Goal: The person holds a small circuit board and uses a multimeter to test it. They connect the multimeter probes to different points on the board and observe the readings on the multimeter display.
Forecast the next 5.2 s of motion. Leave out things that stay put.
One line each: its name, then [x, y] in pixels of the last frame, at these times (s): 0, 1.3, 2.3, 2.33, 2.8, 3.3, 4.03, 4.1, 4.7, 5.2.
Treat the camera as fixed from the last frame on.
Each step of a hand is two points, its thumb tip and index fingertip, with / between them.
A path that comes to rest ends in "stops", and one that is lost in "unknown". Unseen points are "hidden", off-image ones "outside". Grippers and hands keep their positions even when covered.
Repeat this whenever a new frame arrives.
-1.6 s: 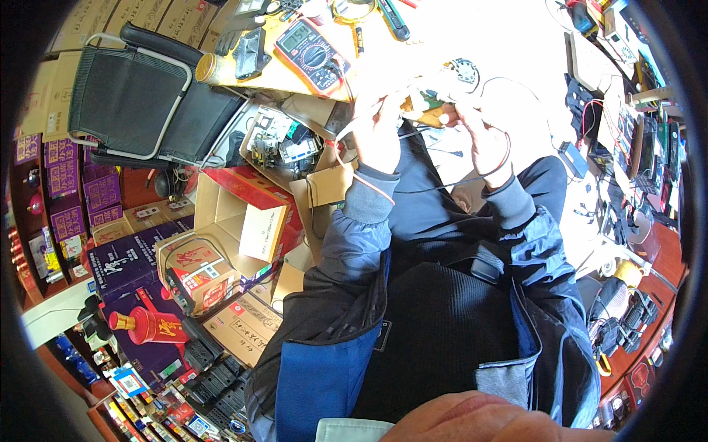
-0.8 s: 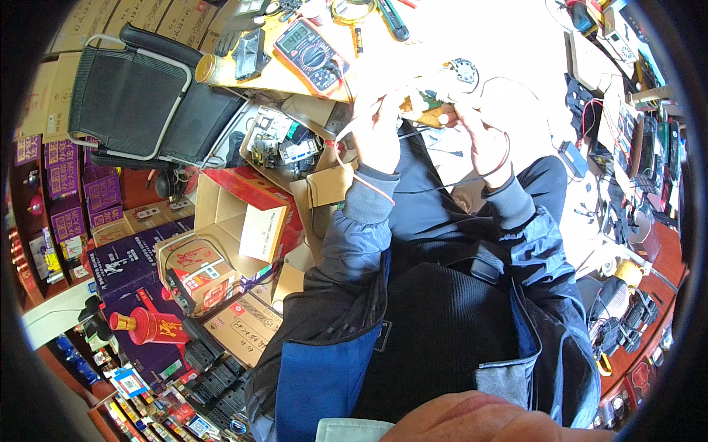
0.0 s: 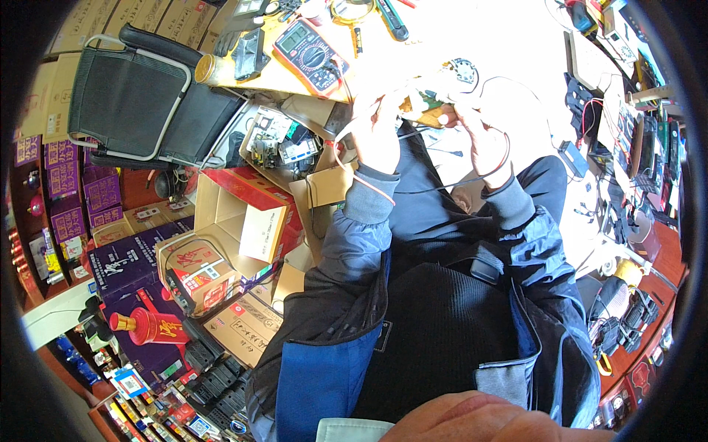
right hand: [461, 126]/[449, 100] [460, 124]/[450, 100] [455, 137]/[442, 120] [455, 137]/[442, 121] [452, 139]/[443, 119] stops

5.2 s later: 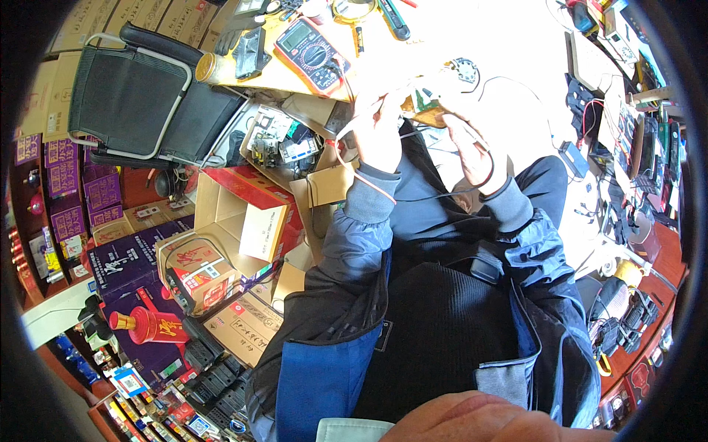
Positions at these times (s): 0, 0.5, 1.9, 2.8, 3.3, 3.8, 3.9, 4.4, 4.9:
small green circuit board: [425, 96] [425, 96] [431, 93] [438, 97] [464, 94] [479, 101] [477, 101] [475, 93] [434, 95]
multimeter probe with red lead: [365, 116] [365, 116] [360, 130] [378, 146] [402, 145] [449, 149] [452, 151] [447, 167] [389, 143]
multimeter probe with black lead: [457, 118] [457, 118] [462, 76] [469, 88] [495, 96] [504, 103] [507, 104] [507, 97] [465, 93]
left hand: [392, 98]/[393, 87] [392, 98]/[393, 87] [387, 114]/[390, 103] [403, 140]/[418, 127] [435, 137]/[439, 123] [478, 158]/[486, 141] [480, 157]/[489, 140] [473, 151]/[476, 135] [414, 128]/[411, 117]
right hand: [454, 134]/[441, 114] [450, 130]/[440, 113] [460, 94]/[449, 76] [465, 115]/[456, 93] [488, 112]/[477, 94] [495, 121]/[491, 103] [497, 123]/[492, 105] [499, 120]/[499, 91] [458, 114]/[445, 102]

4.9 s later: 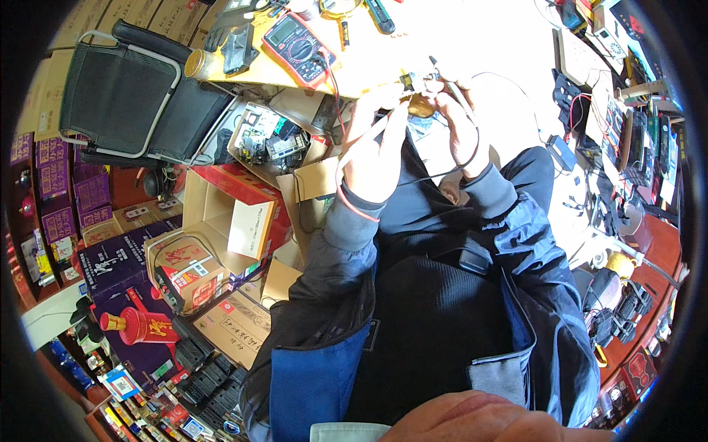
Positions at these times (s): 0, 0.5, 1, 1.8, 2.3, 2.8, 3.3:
small green circuit board: [418, 84] [422, 94] [429, 101] stops
multimeter probe with red lead: [374, 130] [382, 131] [382, 126] [382, 119] stops
multimeter probe with black lead: [449, 83] [486, 114] [489, 136] [483, 138] stops
left hand: [398, 115]/[395, 104] [406, 118]/[404, 105] [408, 115]/[403, 105] [407, 117]/[404, 105] [403, 118]/[413, 103] stops
right hand: [443, 103]/[430, 92] [477, 113]/[469, 102] [476, 129]/[473, 119] [468, 135]/[467, 131] stops

